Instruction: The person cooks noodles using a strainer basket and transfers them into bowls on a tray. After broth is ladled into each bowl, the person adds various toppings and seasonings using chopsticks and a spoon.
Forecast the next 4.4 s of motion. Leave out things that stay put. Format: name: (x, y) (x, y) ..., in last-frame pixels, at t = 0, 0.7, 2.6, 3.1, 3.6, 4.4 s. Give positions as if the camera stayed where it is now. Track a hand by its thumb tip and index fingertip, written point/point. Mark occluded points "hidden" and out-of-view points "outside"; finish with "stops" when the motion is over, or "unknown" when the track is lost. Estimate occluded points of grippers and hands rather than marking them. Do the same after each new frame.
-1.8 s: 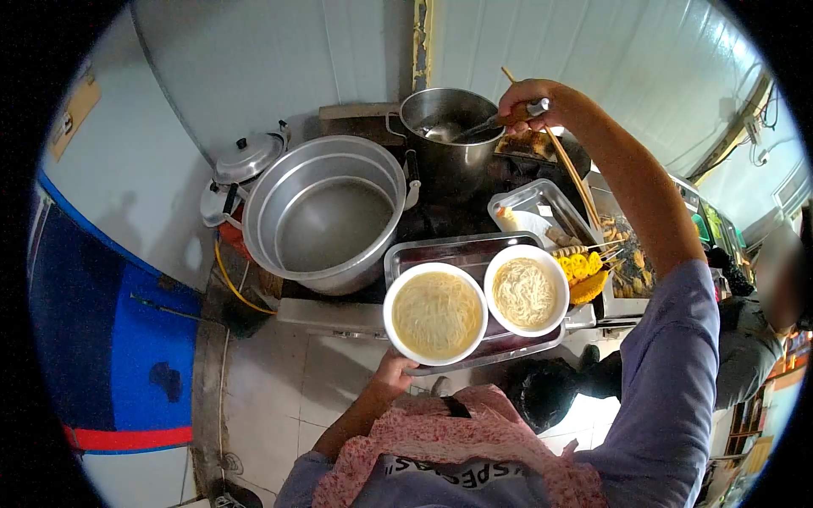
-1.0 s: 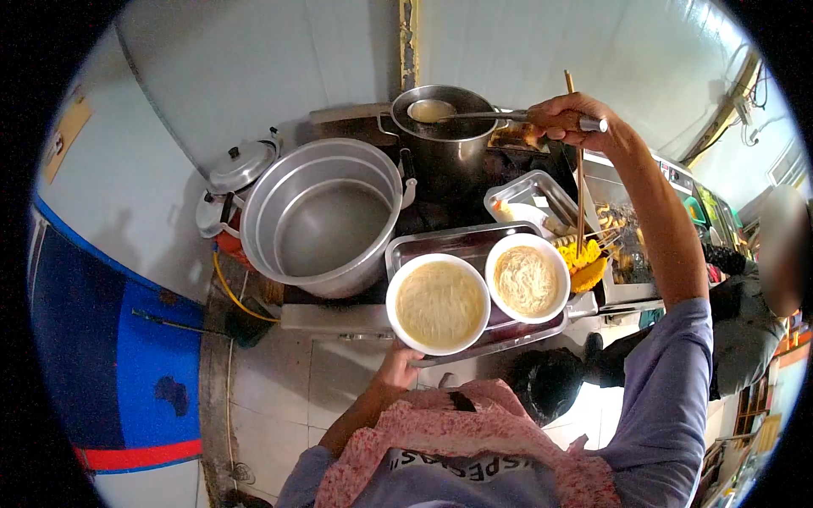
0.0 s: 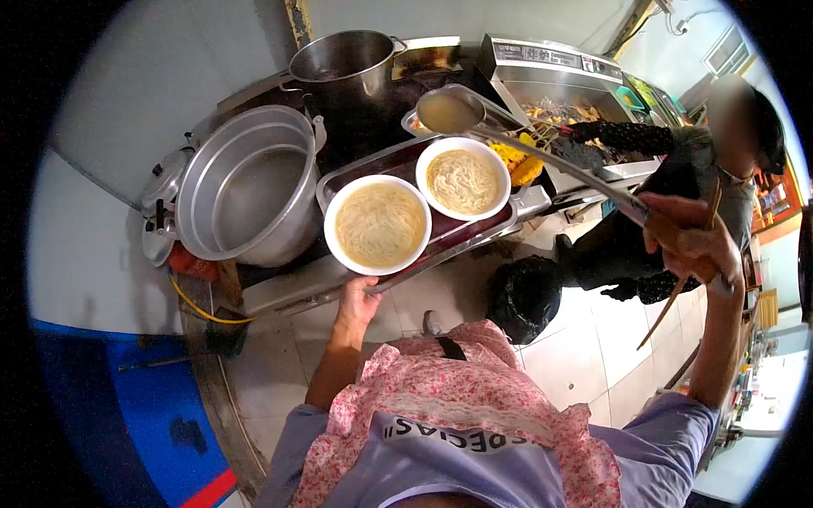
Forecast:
rectangular steel serving tray: (418, 210) (418, 209) (408, 211) (462, 237) (609, 314) (719, 348)
larger white noodle bowl: (377, 225) (378, 224) (371, 226) (407, 239) (577, 303) (715, 326)
smaller white noodle bowl: (464, 179) (464, 179) (464, 188) (515, 233) (639, 315) (726, 366)
long steel ladle with wooden grip: (572, 170) (584, 226) (389, 29) (407, 37) hidden hidden
pair of long wooden chopsticks: (687, 269) (687, 331) (419, 72) (603, 285) (658, 379) (718, 412)
left hand: (369, 279)/(371, 269) (371, 279)/(372, 260) (365, 273)/(368, 260) (374, 285)/(386, 267) (522, 336)/(529, 316) (699, 333)/(698, 328)
right hand: (684, 242)/(646, 197) (654, 327)/(650, 277) (387, 18)/(379, 29) (584, 240)/(575, 244) (656, 354)/(656, 347) (722, 396)/(722, 389)

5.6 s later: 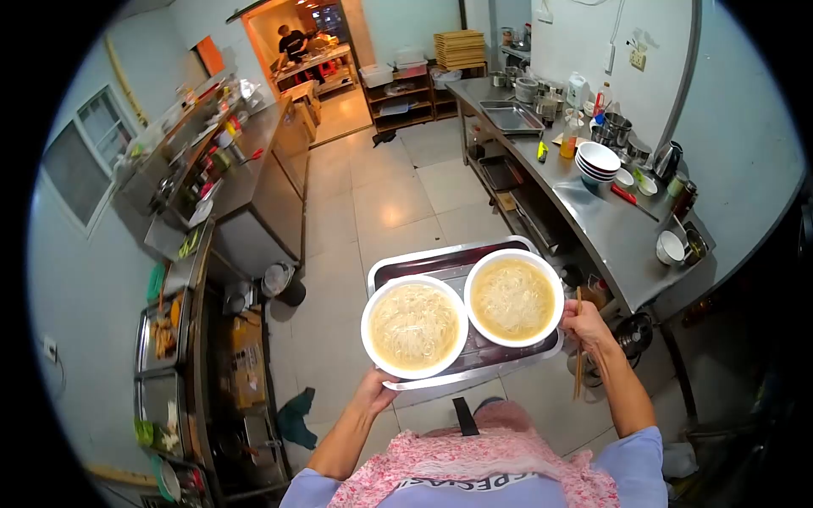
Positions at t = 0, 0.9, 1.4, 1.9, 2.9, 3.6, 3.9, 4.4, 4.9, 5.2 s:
rectangular steel serving tray: (465, 312) (424, 113) (430, 86) (446, 79) (464, 86) (464, 81) stops
larger white noodle bowl: (414, 326) (402, 118) (412, 86) (433, 78) (453, 83) (455, 80) stops
smaller white noodle bowl: (514, 297) (447, 107) (446, 84) (458, 78) (473, 88) (471, 81) stops
pair of long wooden chopsticks: (579, 343) (474, 123) (460, 92) (460, 84) (473, 94) (467, 61) (458, 59) stops
left hand: (395, 378)/(400, 351) (387, 134)/(393, 132) (399, 96)/(404, 97) (421, 83)/(427, 86) (444, 80)/(447, 85) stops
right hand: (560, 326)/(550, 311) (469, 118)/(467, 115) (457, 90)/(457, 89) (462, 84)/(462, 81) (475, 94)/(477, 95) (476, 55)/(470, 58) (462, 55)/(461, 59) (456, 56)/(456, 58) stops

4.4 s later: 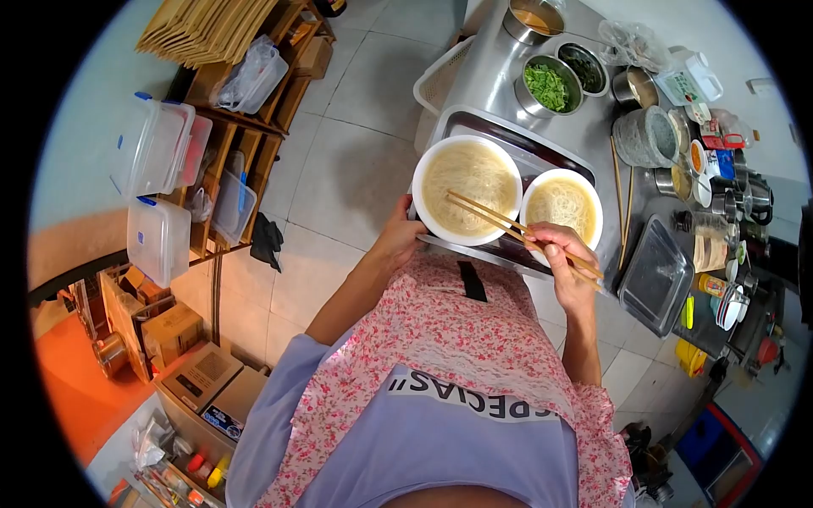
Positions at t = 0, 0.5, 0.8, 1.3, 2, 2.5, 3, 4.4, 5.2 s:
pair of long wooden chopsticks: (526, 234) (531, 232) (525, 237) (526, 229) (548, 164) (551, 246) hidden (566, 234) (534, 150)
right hand: (551, 243)/(538, 235) (563, 243)/(551, 234) (553, 246)/(541, 237) (564, 234)/(549, 227) (591, 178)/(570, 163) (590, 242)/(574, 229) unknown

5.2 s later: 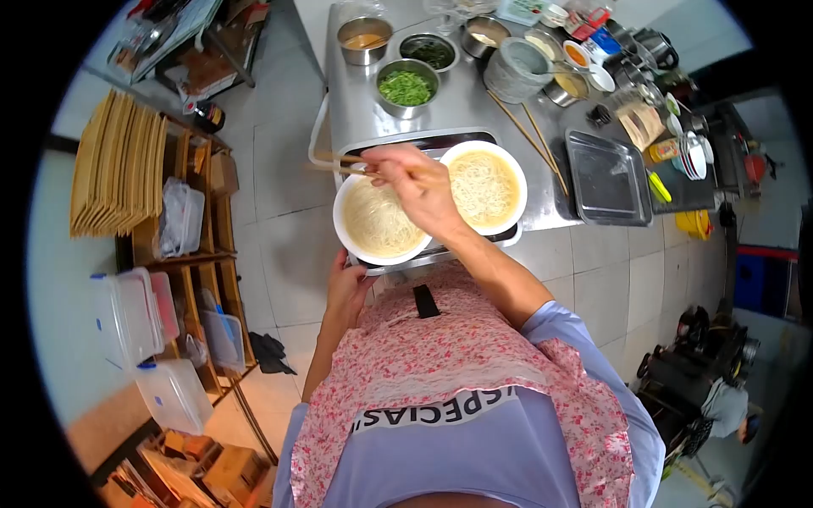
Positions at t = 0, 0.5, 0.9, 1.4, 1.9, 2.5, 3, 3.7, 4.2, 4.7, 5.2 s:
larger white noodle bowl: (382, 218) (385, 198) (378, 200) (373, 203) stops
smaller white noodle bowl: (483, 188) (480, 187) (477, 195) (473, 204) (478, 206) (480, 202) (479, 199) stops
pair of long wooden chopsticks: (377, 170) (584, 189) (578, 189) (492, 84) (469, 69) (442, 151) (445, 84) (453, 81) (485, 72) (567, 170) (587, 210)
pinch of chopped cilantro: hidden hidden hidden hidden (406, 83) (368, 191) stops
pinch of chopped cilantro: hidden hidden hidden hidden hidden hidden (411, 103) (413, 100) (409, 83) (472, 165) (487, 200)
left hand: (367, 270)/(352, 243) (359, 251)/(345, 225) (347, 252)/(338, 225) (336, 246)/(334, 227) (338, 245)/(335, 230) (336, 253)/(333, 233) (329, 256)/(328, 235) (333, 258)/(331, 236) (335, 258)/(334, 237) (427, 150)/(440, 126) (459, 172)/(461, 171)
right hand: (386, 160)/(371, 156) (614, 193)/(606, 180) (618, 198)/(606, 185) (512, 75)/(496, 67) (496, 55)/(483, 57) (457, 135)/(441, 133) (456, 61)/(446, 64) (457, 59)/(448, 62) (518, 52)/(499, 55) (627, 161)/(601, 157) (613, 196)/(593, 191)

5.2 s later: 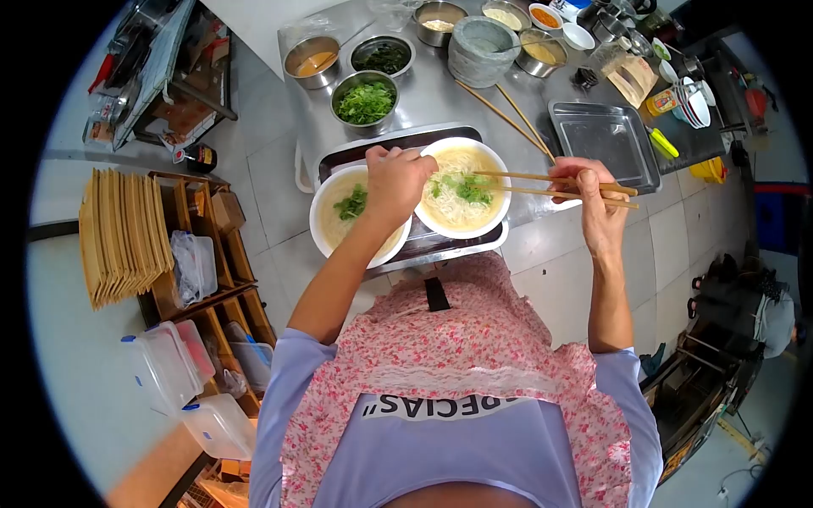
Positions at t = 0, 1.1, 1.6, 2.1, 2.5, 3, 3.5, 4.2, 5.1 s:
pair of long wooden chopsticks: (559, 187) (481, 179) (509, 162) (419, 44) (461, 27) outside (407, 134) (407, 95) (454, 21)
clump of dark seaweed strips: hidden hidden hidden (386, 61) (387, 47) outside (339, 177) (349, 234) (349, 234)
left hand: (429, 173)/(430, 171) (457, 162)/(464, 159) (457, 192)/(463, 183) (434, 185)/(439, 167) (299, 252)/(298, 241) (290, 278)/(292, 270) (291, 297)/(293, 287) (297, 292)/(299, 283) (301, 265)/(303, 258)
right hand: (584, 166)/(563, 164) (480, 173)/(487, 166) (505, 183)/(491, 170) (424, 30)/(417, 32) (484, 13)/(472, 17) outside (454, 80)/(436, 94) (419, 69)/(403, 72) (492, 7)/(477, 10)

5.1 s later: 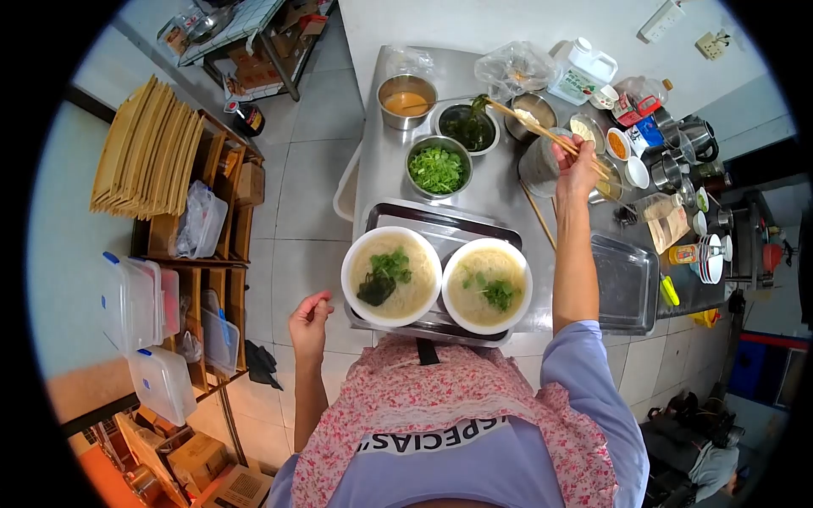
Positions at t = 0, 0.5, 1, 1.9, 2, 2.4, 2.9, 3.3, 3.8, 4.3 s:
pair of long wooden chopsticks: (553, 138) (614, 141) (556, 309) (559, 203) (575, 200) (585, 271) (541, 210) (552, 268) (536, 298) (601, 299)
clump of dark seaweed strips: (475, 117) (517, 92) (469, 286) (474, 276) (474, 276) (474, 276) (474, 276) (474, 276) (476, 297) (490, 306)
left hand: (324, 301)/(327, 294) (318, 314)/(322, 306) (312, 332)/(316, 323) (317, 343)/(319, 335) (323, 338)/(326, 329) (334, 330)/(338, 322) (327, 333)/(330, 325) (329, 333)/(333, 324) (326, 333)/(330, 323) (333, 326)/(332, 315)
right hand: (590, 142)/(576, 138) (665, 179)/(649, 168) (593, 302)/(578, 289) (607, 203)/(592, 199) (625, 205)/(609, 198) (629, 249)/(609, 245) (574, 199)/(559, 195) (589, 247)/(572, 247) (552, 288)/(540, 283) (607, 304)/(607, 296)

